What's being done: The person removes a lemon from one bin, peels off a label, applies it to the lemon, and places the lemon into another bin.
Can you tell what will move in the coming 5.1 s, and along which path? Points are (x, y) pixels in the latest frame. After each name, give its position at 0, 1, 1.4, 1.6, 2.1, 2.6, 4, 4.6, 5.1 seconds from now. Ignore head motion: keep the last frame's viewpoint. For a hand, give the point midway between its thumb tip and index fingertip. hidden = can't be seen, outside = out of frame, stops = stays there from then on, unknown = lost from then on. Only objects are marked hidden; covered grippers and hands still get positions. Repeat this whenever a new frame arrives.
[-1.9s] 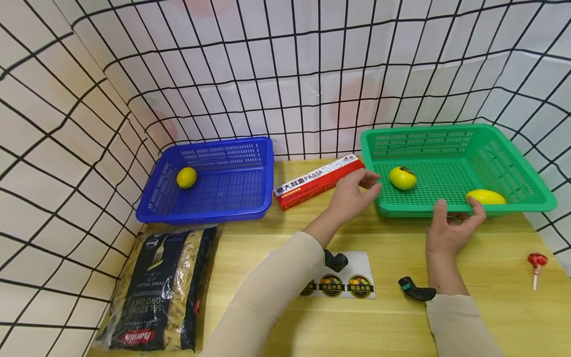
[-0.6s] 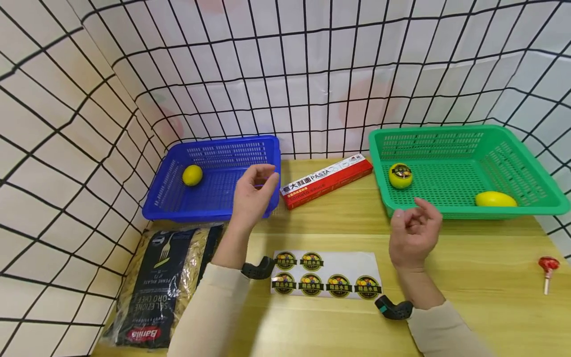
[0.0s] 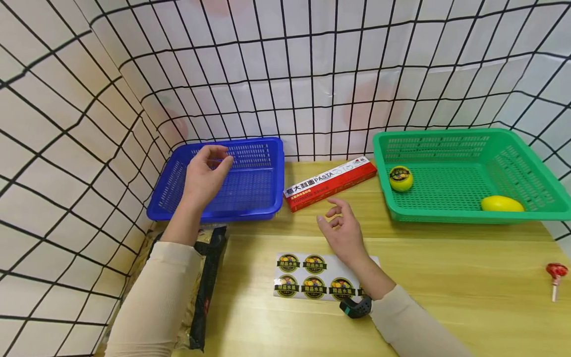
yellow lemon: hidden (197, 176) (198, 177) (197, 177) (197, 177) (203, 180) (208, 176) (210, 171) (216, 164)
left hand: (233, 154) (208, 166) (208, 169) (207, 166) (202, 151) (210, 163) (217, 176) (220, 171) (227, 163)
right hand: (324, 208) (273, 195) stops

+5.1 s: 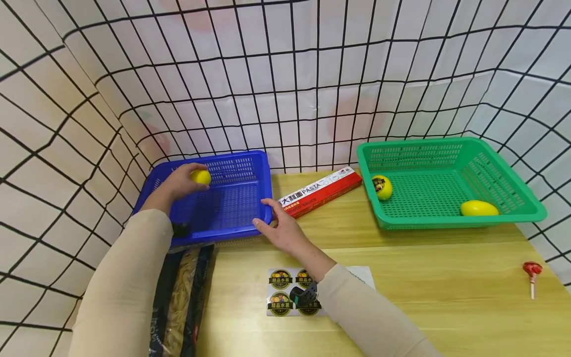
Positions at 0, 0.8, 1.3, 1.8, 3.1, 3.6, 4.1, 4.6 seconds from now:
yellow lemon: (201, 178) (220, 179) (253, 191) (289, 206) (323, 230) stops
left hand: (212, 177) (234, 176) (266, 190) (301, 205) (327, 223) (308, 236) (302, 270) (302, 280)
right hand: (261, 209) (285, 225) (313, 246) (327, 270) (329, 278) (329, 278) (327, 279) (320, 278)

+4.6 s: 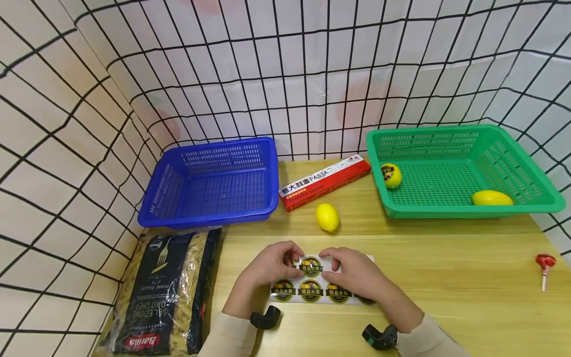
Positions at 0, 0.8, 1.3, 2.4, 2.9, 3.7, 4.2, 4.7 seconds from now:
round black and gold sticker: (310, 266) (321, 262) (322, 261) (322, 260) (321, 260) (322, 262) (318, 253) (319, 247)
white sticker sheet: (324, 280) (334, 276) stops
left hand: (307, 266) (322, 267) (322, 265) (322, 265) (323, 264) (316, 259) (312, 252) (312, 249)
right hand: (324, 265) (328, 259) (326, 259) (326, 259) (326, 258) (327, 255) (330, 255) (331, 251)

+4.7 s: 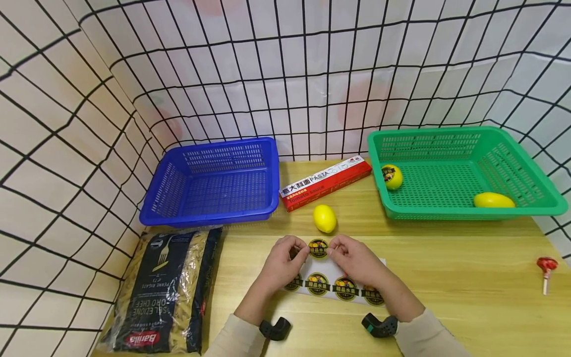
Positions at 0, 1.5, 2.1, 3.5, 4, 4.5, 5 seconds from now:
round black and gold sticker: (319, 248) (324, 208) stops
left hand: (312, 249) (319, 213) stops
right hand: (331, 252) (337, 207) stops

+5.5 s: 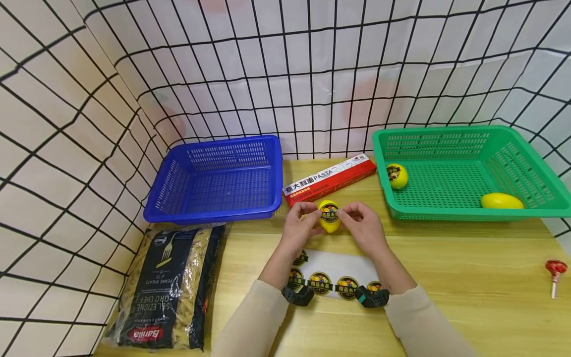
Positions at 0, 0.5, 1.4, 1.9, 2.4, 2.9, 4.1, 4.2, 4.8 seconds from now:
yellow lemon: (328, 216) (330, 218) (332, 224) (334, 228) (338, 228) stops
round black and gold sticker: (329, 213) (330, 217) (332, 226) (334, 229) (339, 230) (341, 231) (339, 230) stops
left hand: (322, 209) (325, 211) (336, 222) (339, 226) (343, 227) (345, 229) (341, 217) (341, 216) (335, 222)

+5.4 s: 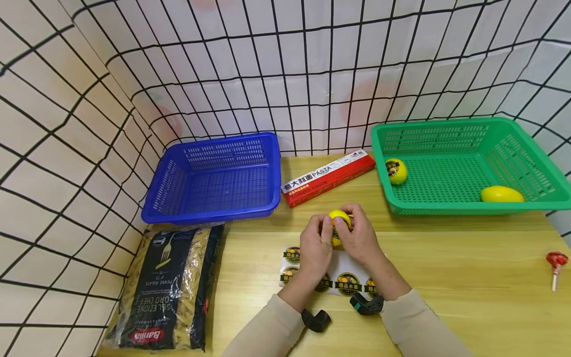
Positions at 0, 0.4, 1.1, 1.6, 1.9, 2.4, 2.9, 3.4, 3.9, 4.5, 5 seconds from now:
left hand: (335, 217) (336, 216) (333, 220) (336, 218) (345, 226) (349, 237) (351, 237) (349, 234) stops

